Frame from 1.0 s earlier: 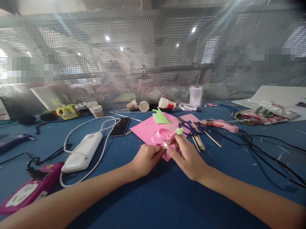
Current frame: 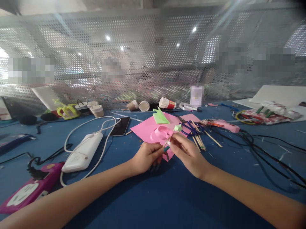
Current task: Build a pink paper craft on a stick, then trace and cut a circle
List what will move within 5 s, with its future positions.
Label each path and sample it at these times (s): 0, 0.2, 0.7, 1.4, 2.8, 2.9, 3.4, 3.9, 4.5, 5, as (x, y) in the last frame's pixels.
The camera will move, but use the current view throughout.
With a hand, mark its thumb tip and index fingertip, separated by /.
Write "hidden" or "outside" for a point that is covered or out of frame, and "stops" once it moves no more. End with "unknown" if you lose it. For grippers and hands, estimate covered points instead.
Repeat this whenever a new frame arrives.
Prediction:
pink paper spiral craft on a stick with green leaves: (167, 135) (168, 135) (165, 132) (150, 125) (161, 122) (163, 120) (169, 118) (171, 120) (164, 126) (158, 127)
left hand: (166, 148)/(160, 162) (167, 149)/(160, 162) (167, 148)/(164, 154) (158, 141)/(157, 143) (152, 138)/(154, 136) (155, 141)/(154, 140) (158, 145)/(156, 148) (142, 128)/(141, 143) (158, 140)/(163, 141) (154, 137)/(159, 135)
right hand: (170, 143)/(171, 148) (170, 144)/(171, 148) (163, 143)/(160, 144) (150, 132)/(149, 136) (164, 125)/(162, 128) (167, 122)/(165, 125) (171, 118)/(169, 120) (171, 117)/(174, 120) (162, 126)/(163, 127) (159, 127)/(161, 132)

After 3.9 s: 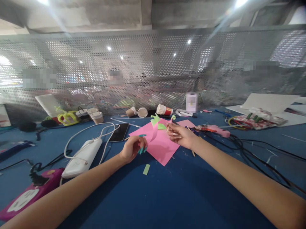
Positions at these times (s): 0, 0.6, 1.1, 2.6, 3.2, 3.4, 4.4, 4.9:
pink paper spiral craft on a stick with green leaves: (167, 126) (161, 132) (155, 133) (154, 134) (154, 133) (156, 132) (149, 129) (149, 127)
left hand: (141, 134)/(140, 148) (155, 145)/(160, 146) (151, 143)/(157, 140) (160, 150)/(157, 147) (157, 147)/(155, 146) (159, 149)/(156, 148) (154, 146)/(152, 144) (153, 145)/(152, 142)
right hand: (167, 124)/(170, 127) (159, 132)/(160, 133) (156, 133)/(158, 138) (154, 138)/(159, 141) (159, 139)/(163, 138) (156, 140)/(165, 138) (161, 135)/(163, 137) (161, 136)/(163, 137)

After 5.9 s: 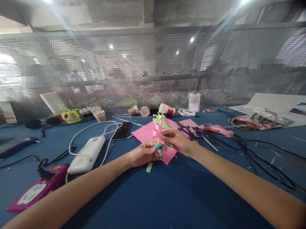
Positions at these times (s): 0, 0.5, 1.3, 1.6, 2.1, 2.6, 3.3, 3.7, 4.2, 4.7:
left hand: (157, 149)/(162, 148) (161, 146)/(160, 147) (157, 141)/(155, 143) (156, 140)/(155, 143) (156, 144)/(158, 144) (156, 143)/(157, 145) (159, 148)/(158, 142) (160, 147)/(157, 138) (158, 143)/(156, 136) (156, 142)/(155, 135)
right hand: (159, 138)/(158, 138) (157, 139)/(158, 141) (159, 136)/(166, 139) (159, 136)/(161, 137) (157, 139)/(165, 140) (158, 139)/(165, 140) (157, 140)/(162, 133) (157, 140)/(162, 132) (160, 135)/(163, 131) (161, 136)/(159, 130)

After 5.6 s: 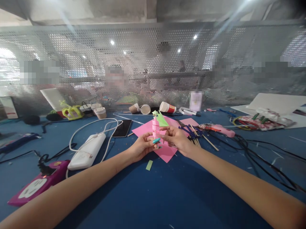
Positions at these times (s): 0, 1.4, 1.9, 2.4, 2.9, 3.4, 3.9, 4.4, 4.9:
pink paper spiral craft on a stick with green leaves: (156, 128) (156, 130) (157, 131) (157, 130) (157, 130) (156, 130) (152, 136) (149, 134) (151, 134)
left hand: (157, 142)/(157, 135) (160, 146)/(158, 140) (161, 149)/(161, 142) (162, 148)/(158, 139) (162, 148)/(159, 140) (158, 141)/(159, 134) (155, 137)/(156, 133) (151, 131)/(150, 130) (151, 133)/(149, 129)
right hand: (159, 136)/(161, 131) (156, 140)/(160, 134) (155, 139)/(158, 136) (156, 139)/(163, 132) (156, 139)/(161, 140) (156, 139)/(159, 141) (153, 145)/(159, 145) (155, 144)/(155, 146) (155, 143)/(156, 146)

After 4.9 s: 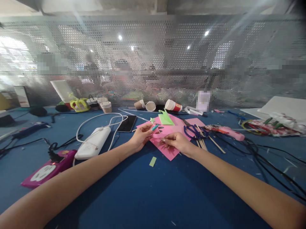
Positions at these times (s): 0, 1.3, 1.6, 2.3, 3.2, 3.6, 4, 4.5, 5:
pink paper spiral craft on a stick with green leaves: (156, 130) (153, 132) (154, 131) (154, 130) (154, 132) (154, 132) (155, 129) (158, 127) (159, 125)
left hand: (156, 129)/(154, 126) (157, 131)/(156, 126) (158, 132)/(156, 126) (158, 133)/(156, 126) (159, 133)/(157, 126) (159, 134)/(158, 125) (160, 135)/(160, 128) (160, 136)/(158, 125) (157, 133)/(156, 126)

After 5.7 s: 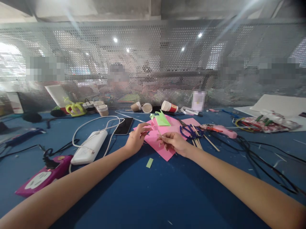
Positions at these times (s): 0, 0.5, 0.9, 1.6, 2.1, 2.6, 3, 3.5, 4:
pink paper spiral craft on a stick with green leaves: (154, 128) (156, 129) (156, 130) (155, 130) (153, 130) (149, 134) (153, 129) (154, 130) (156, 128)
left hand: (146, 133)/(149, 128) (152, 135)/(149, 126) (153, 135)/(153, 130) (155, 144)/(162, 136) (155, 135)/(141, 129) (155, 136)/(162, 133) (157, 137)/(156, 134) (156, 136)/(154, 133) (156, 142)/(156, 128)
right hand: (160, 137)/(158, 141) (160, 136)/(160, 137) (161, 135)/(159, 137) (158, 140)/(160, 141) (153, 141)/(152, 144) (150, 147)/(148, 150) (155, 142)/(154, 143) (153, 145)/(152, 144) (158, 141)/(157, 140)

